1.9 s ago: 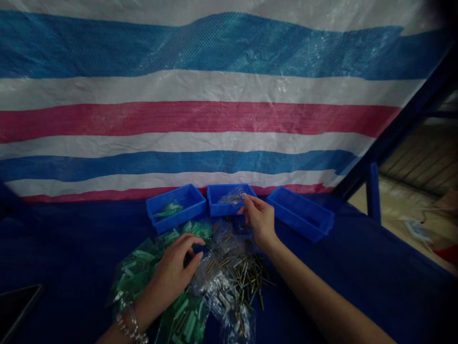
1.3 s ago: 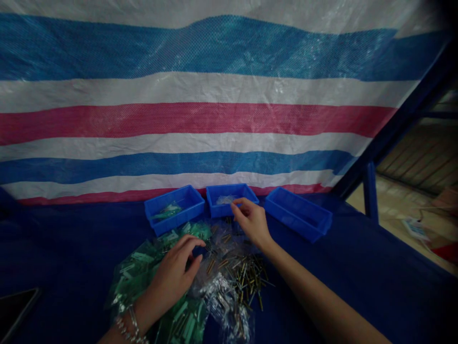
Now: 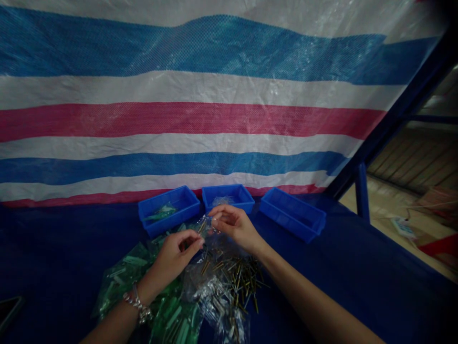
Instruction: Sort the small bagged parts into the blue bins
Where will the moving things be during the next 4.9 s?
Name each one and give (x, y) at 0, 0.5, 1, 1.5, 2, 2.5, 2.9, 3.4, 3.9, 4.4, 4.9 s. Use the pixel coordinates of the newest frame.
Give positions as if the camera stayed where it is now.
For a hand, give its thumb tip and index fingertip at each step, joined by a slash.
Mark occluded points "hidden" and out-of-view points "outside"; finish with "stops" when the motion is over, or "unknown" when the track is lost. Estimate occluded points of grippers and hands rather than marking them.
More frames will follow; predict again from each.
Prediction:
small clear bag of metal parts: (205, 227) (203, 230) (204, 234) (224, 204) (241, 196) (224, 201) stops
left hand: (204, 241)/(204, 246) (199, 236)/(201, 238) (202, 239)/(201, 245) (200, 237)/(203, 238) (199, 240)/(202, 238) (199, 243)/(204, 242) (200, 244)/(205, 244) (200, 244)/(205, 244) (199, 244)/(205, 244) (197, 240)/(203, 236) (196, 245)/(197, 227)
right hand: (212, 223)/(211, 216) (207, 232)/(206, 227) (205, 241)/(206, 238) (230, 203)/(229, 205) (247, 197)/(243, 198) (244, 199)/(240, 201) (211, 235)/(211, 230) (210, 237)/(209, 232) (216, 253)/(210, 236) (205, 248)/(198, 232) (205, 241)/(199, 237)

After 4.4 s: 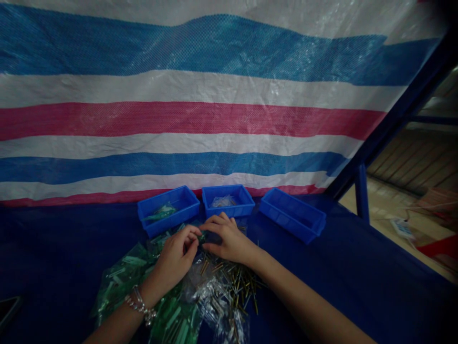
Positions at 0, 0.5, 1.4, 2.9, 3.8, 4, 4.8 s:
left hand: (197, 240)/(203, 236) (196, 245)/(197, 227) (193, 233)/(198, 228) (200, 237)/(201, 239) (201, 237)/(198, 246) (200, 238)/(200, 241) (199, 238)/(196, 245)
right hand: (205, 248)/(197, 232) (205, 241)/(199, 237) (203, 238)/(205, 212) (205, 239)/(209, 245) (205, 238)/(210, 244) (205, 238)/(212, 246) (206, 233)/(211, 243)

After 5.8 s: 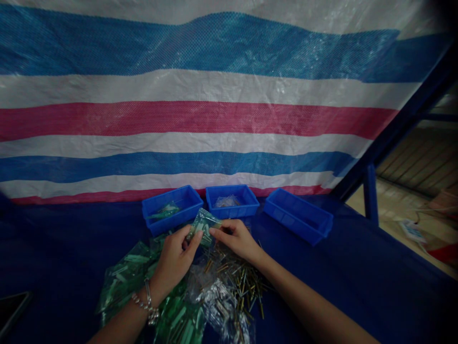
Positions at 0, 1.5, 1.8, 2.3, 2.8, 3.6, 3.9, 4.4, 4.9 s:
left hand: (202, 234)/(201, 242) (193, 227)/(194, 221) (192, 227)/(194, 218) (193, 227)/(198, 219) (195, 228)/(200, 220) (196, 229)/(200, 226) stops
right hand: (210, 231)/(215, 243) (210, 231)/(213, 242) (210, 232)/(213, 242) (210, 232)/(213, 242) (210, 232)/(212, 241) (210, 232)/(211, 241) (210, 232)/(211, 239) (210, 233)/(209, 234) (210, 234)/(212, 239)

